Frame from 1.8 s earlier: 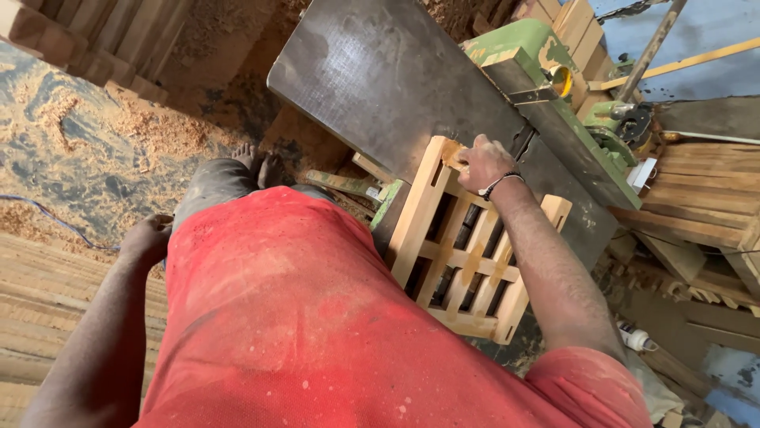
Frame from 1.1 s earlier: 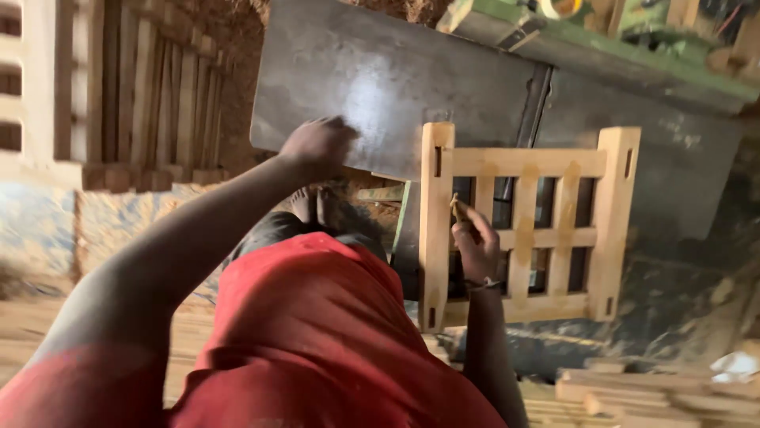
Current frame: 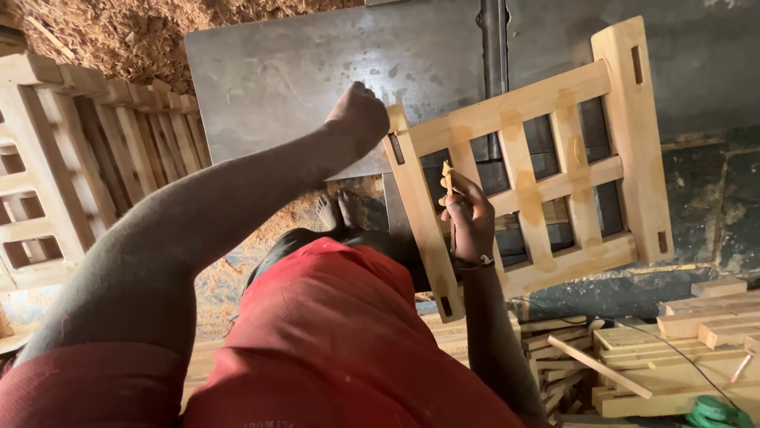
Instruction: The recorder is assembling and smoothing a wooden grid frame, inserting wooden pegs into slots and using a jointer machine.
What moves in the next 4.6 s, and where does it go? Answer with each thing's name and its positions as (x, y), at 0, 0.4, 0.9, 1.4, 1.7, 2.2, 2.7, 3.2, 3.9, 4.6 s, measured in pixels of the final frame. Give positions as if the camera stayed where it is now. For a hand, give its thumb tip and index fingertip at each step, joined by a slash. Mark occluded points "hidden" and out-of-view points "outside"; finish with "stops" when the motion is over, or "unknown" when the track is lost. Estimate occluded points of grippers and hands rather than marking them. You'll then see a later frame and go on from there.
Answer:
flat wooden putty spreader: (450, 202) (441, 202) (437, 202) (437, 202) (439, 214) (374, 253) (407, 253) (388, 293) (385, 337) (371, 284)
left hand: (357, 137)/(361, 131) (371, 126)/(395, 126) (387, 133)/(394, 116) (347, 136)/(382, 131) (350, 143)/(372, 118) (308, 253)/(345, 199) (308, 169)/(332, 146) (368, 140)/(372, 114) (364, 262)/(366, 239) (387, 241)/(393, 233)
right hand: (451, 199)/(452, 173) (442, 198)/(442, 176) (437, 201)/(437, 177) (438, 191)/(436, 171) (442, 198)/(439, 179) (405, 229)/(367, 202) (437, 235)/(415, 200) (417, 289)/(415, 259) (404, 338)/(410, 315) (359, 289)/(388, 280)

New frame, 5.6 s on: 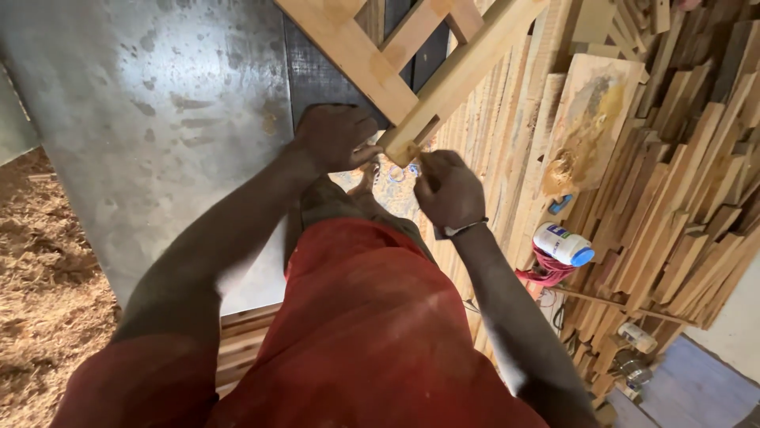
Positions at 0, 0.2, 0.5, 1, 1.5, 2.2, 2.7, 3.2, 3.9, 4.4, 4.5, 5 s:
flat wooden putty spreader: (419, 164) (418, 160) (402, 170) (414, 177) (413, 166) (405, 163) (414, 164) (416, 160) (409, 180) (405, 190) (428, 193) (453, 248)
left hand: (377, 153)/(366, 134) (378, 151)/(367, 131) (379, 150)/(369, 131) (378, 150)/(365, 132) (380, 150)/(370, 130) (379, 150)/(366, 132) (379, 150)/(366, 130) (379, 150)/(366, 130) (379, 149)/(367, 130) (378, 143)/(371, 130) (379, 136)/(375, 128) (411, 147)/(418, 139)
right hand: (418, 180)/(418, 157) (411, 168)/(419, 144) (394, 179)/(400, 158) (411, 187)/(413, 156) (421, 188)/(411, 170) (399, 182)/(409, 154) (411, 193)/(418, 160) (406, 168)/(417, 147) (399, 183)/(404, 172) (406, 193)/(409, 189) (422, 196)/(423, 189) (447, 235)/(447, 233)

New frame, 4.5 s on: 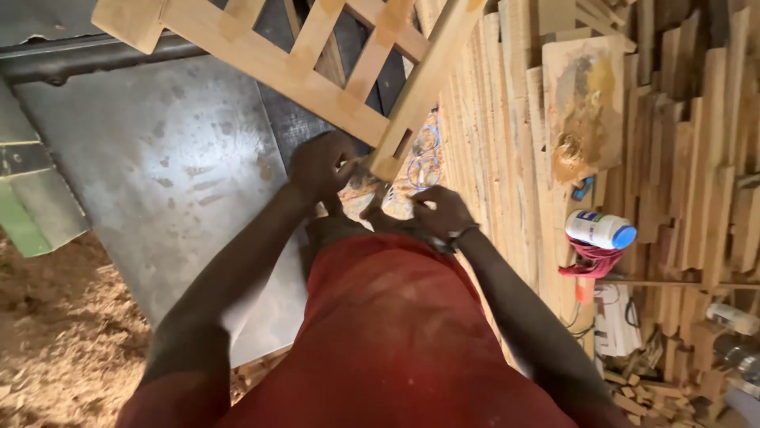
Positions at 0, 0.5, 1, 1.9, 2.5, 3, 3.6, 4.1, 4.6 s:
flat wooden putty spreader: (422, 203) (475, 256) (468, 234) (415, 191) (466, 185) (478, 135) (475, 59) (434, 84) (451, 103)
left hand: (358, 162)/(352, 155) (386, 163)/(391, 155) (382, 147)/(391, 121) (350, 169)/(347, 162) (388, 191)/(383, 187) (359, 201)/(357, 189) (376, 249)/(374, 241) (434, 234)/(431, 228) (372, 221)/(363, 222)
right hand: (415, 207)/(417, 200) (465, 244)/(466, 243) (463, 224)/(466, 221) (417, 180)/(401, 173) (472, 164)/(447, 153) (487, 114)/(459, 103) (468, 31)/(431, 40) (426, 70)/(396, 79) (439, 88)/(409, 101)

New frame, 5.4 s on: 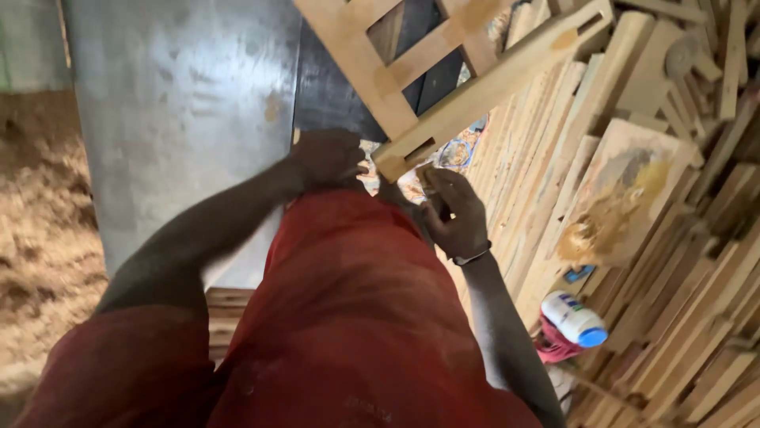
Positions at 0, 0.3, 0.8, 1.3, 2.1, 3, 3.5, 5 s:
flat wooden putty spreader: (432, 193) (401, 188) (387, 180) (384, 187) (382, 169) (385, 180) (431, 205) (554, 154)
left hand: (361, 173)/(351, 160) (356, 168)/(357, 156) (358, 164)/(353, 152) (358, 166)/(352, 155) (357, 168)/(351, 156) (357, 164)/(352, 153) (357, 165)/(361, 151) (413, 94)/(425, 84)
right hand: (426, 202)/(430, 173) (396, 202)/(403, 171) (376, 190)/(391, 161) (370, 192)/(388, 171) (367, 171)/(385, 157) (377, 184)/(389, 171) (429, 197)/(424, 170) (541, 141)/(533, 143)

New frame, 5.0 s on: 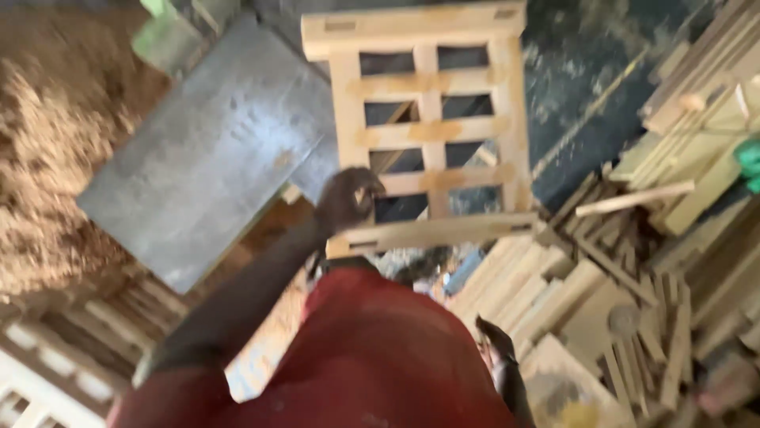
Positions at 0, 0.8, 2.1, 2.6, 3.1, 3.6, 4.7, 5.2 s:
flat wooden putty spreader: (487, 335) (566, 251) (545, 62) (575, 32) (505, 7) hidden hidden (518, 24)
left hand: (367, 195)/(377, 193) (479, 181)/(495, 160) (531, 246)/(499, 227) (481, 225)/(459, 229) (502, 241)/(504, 243) (494, 273)/(489, 267) (468, 257)/(460, 258) (432, 240)/(437, 232)
right hand: (480, 317)/(475, 317) (563, 250)/(556, 241) (547, 68)/(534, 67) (556, 46)/(546, 48) (495, 17)/(485, 25) (416, 115)/(408, 122) (491, 55)/(482, 58) (518, 31)/(508, 31)

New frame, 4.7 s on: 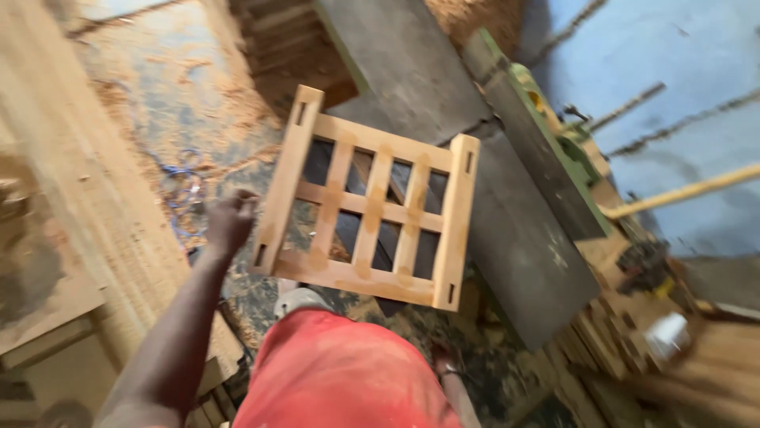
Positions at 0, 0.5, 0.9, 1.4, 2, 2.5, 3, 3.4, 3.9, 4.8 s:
wooden grid frame: (374, 207) (370, 209) (378, 203) (469, 188) (552, 188) (657, 238) (657, 263) (635, 234) (633, 221) (649, 230)
flat wooden putty spreader: hidden (439, 362) (437, 382) (444, 405) outside (569, 327) (565, 257) (547, 259) (564, 255) hidden
left hand: (252, 199)/(253, 195) (277, 189)/(279, 208) (283, 179)/(282, 195) (397, 106)/(364, 123) (585, 133)/(549, 108) (664, 263)/(672, 209) (600, 248)/(576, 219) (625, 257)/(621, 205) (630, 258)/(609, 218) (668, 271)/(667, 205)
right hand: (420, 324)/(419, 319) (433, 361)/(434, 353) (431, 380)/(433, 373) (441, 401)/(443, 395) outside (579, 322)/(574, 309) (562, 264)/(568, 246) (543, 267)/(550, 245) (565, 262)/(558, 247) (549, 266)/(543, 244)

